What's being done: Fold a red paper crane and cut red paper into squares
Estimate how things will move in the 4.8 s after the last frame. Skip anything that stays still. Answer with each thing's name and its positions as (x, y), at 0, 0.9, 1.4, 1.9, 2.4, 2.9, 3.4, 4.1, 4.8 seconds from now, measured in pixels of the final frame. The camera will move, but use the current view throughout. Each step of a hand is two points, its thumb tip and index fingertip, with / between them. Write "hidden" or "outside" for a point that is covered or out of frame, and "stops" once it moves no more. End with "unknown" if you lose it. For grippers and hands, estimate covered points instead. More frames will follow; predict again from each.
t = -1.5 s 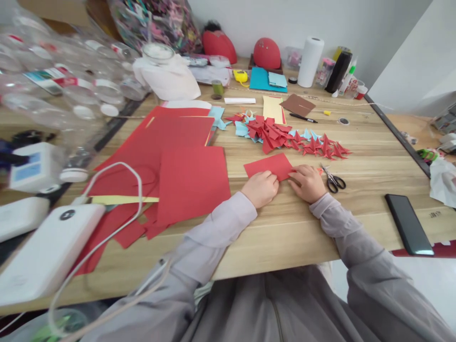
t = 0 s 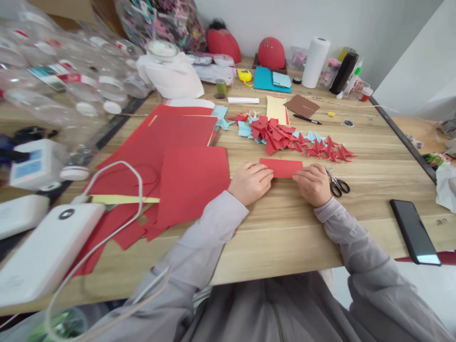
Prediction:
small red paper sheet: (279, 169) (272, 173) (264, 171) (274, 170) (288, 161) (271, 164) (267, 161) (281, 175) (271, 167)
left hand: (271, 179)/(275, 177) (283, 187)/(283, 188) (273, 183)/(275, 182) (272, 182)/(274, 180) (248, 162)/(251, 159) (275, 164)/(271, 156) (266, 158)/(267, 152) (257, 156)/(264, 160) (266, 161)/(263, 155)
right hand: (297, 178)/(291, 180) (289, 185)/(281, 188) (302, 178)/(298, 177) (300, 180)/(292, 180) (318, 168)/(313, 166) (302, 170)/(302, 175) (288, 180)/(290, 186) (303, 173)/(303, 178) (337, 176)/(336, 170)

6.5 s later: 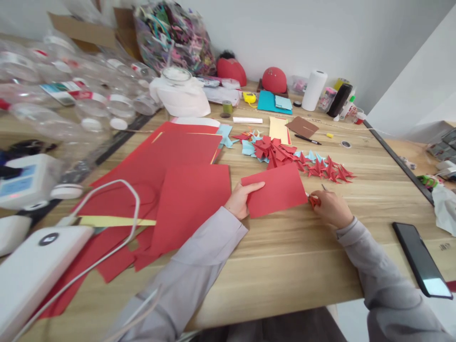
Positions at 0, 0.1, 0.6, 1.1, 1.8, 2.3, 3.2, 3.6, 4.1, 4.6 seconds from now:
small red paper sheet: (274, 190) (275, 192) (282, 210) (298, 218) (303, 223) (280, 208) (260, 180) (261, 180) stops
orange-handled scissors: (313, 199) (314, 195) (313, 183) (307, 186) (309, 190) (319, 189) (304, 199) (303, 200) (306, 200) (296, 207)
left hand: (267, 183)/(266, 178) (268, 185)/(267, 180) (276, 197)/(276, 192) (291, 209)/(293, 199) (297, 212)/(299, 197) (279, 196)/(275, 193) (267, 178)/(259, 170) (267, 179)/(259, 171) (270, 185)/(267, 174) (265, 186)/(267, 178)
right hand: (317, 202)/(312, 200) (314, 201)/(310, 195) (312, 186)/(315, 182) (301, 197)/(301, 192) (297, 193)/(305, 189) (310, 193)/(309, 185) (310, 199)/(290, 206) (310, 203)/(289, 207) (310, 201)/(290, 198) (301, 215)/(283, 190)

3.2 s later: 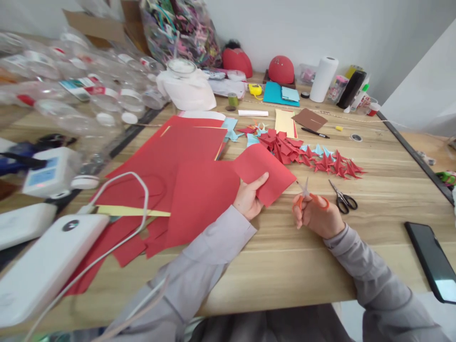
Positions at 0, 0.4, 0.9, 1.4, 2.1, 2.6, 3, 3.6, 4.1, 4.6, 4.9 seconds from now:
orange-handled scissors: (307, 197) (304, 198) (306, 197) (299, 204) (299, 203) (299, 198) stops
left hand: (271, 173)/(263, 164) (271, 173)/(263, 165) (274, 180)/(271, 169) (269, 181)/(271, 173) unknown
right hand: (315, 195)/(294, 202) (316, 199)/(293, 203) (315, 197)/(294, 193) (306, 212)/(288, 185) (307, 211)/(288, 197) (310, 202)/(294, 205) (312, 201)/(293, 204) (310, 197)/(298, 205) (314, 197)/(297, 208) stops

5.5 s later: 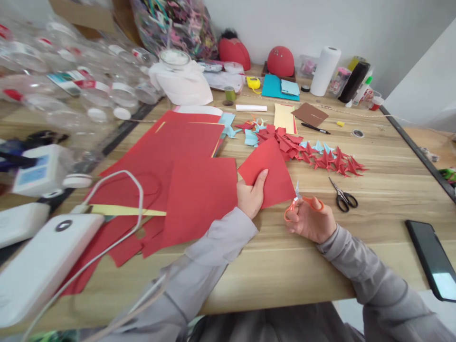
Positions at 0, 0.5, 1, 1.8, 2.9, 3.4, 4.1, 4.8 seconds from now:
small red paper sheet: (267, 174) (268, 176) (266, 175) (259, 172) (273, 185) (273, 186) (272, 185) (276, 189)
orange-handled scissors: (299, 200) (298, 202) (310, 190) (301, 203) (305, 201) stops
left hand: (265, 169)/(262, 168) (267, 171)/(263, 168) (265, 170)/(261, 168) (259, 167)/(257, 166) (275, 179)/(272, 167) (276, 178)/(270, 173) (275, 177)/(268, 168) (278, 181)/(274, 173)
right hand: (312, 198)/(297, 206) (312, 197)/(297, 210) (322, 194)/(306, 199) (316, 206)/(301, 211) (316, 199)/(299, 205) (316, 196)/(314, 212) (320, 199)/(320, 217) (318, 192)/(319, 212)

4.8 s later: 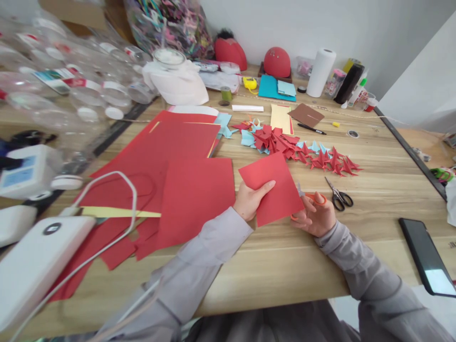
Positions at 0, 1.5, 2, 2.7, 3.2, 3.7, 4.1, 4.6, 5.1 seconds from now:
small red paper sheet: (272, 189) (274, 192) (274, 192) (275, 195) (275, 194) (271, 191) (273, 194) (277, 197) (273, 193)
orange-handled scissors: (304, 198) (304, 197) (306, 196) (304, 196) (305, 196) (310, 188) stops
left hand: (275, 181)/(270, 173) (275, 183)/(270, 173) (274, 182)/(272, 174) (276, 186)/(271, 175) (276, 184)/(271, 174) (271, 180)/(267, 172) (275, 182)/(271, 174) (280, 189)/(277, 179) (275, 182)/(270, 173)
right hand: (314, 192)/(315, 211) (313, 192)/(305, 211) (314, 195)/(305, 201) (316, 191)/(309, 208) (313, 192)/(313, 210) (326, 189)/(322, 208) (301, 196)/(306, 198) (299, 195)/(302, 193) (303, 192)/(307, 192)

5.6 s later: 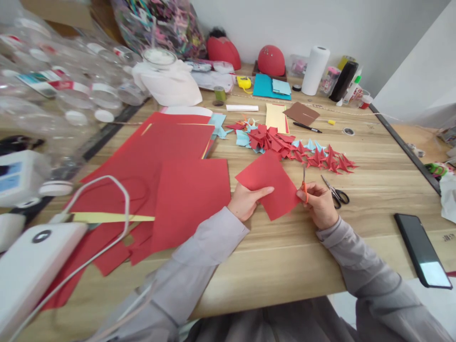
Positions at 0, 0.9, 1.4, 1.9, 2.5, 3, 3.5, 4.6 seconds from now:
small red paper sheet: (269, 185) (267, 182) (266, 181) (272, 178) (268, 176) (269, 175) (280, 193) (258, 174)
orange-handled scissors: (304, 187) (306, 184) (308, 185) (307, 179) (292, 182) (300, 179) (303, 175) (296, 185)
left hand: (274, 187)/(267, 170) (275, 187)/(264, 169) (273, 186)/(265, 175) (266, 186)/(270, 174) (274, 178)/(273, 173) (272, 174)/(269, 168) (283, 191)/(280, 187) (258, 170)/(255, 165)
right hand: (296, 193)/(302, 191) (299, 191)/(304, 188) (300, 189)/(307, 187) (302, 184)/(301, 182) (285, 186)/(291, 184) (292, 181)/(301, 180) (295, 182)/(307, 172) (288, 185)/(297, 181)

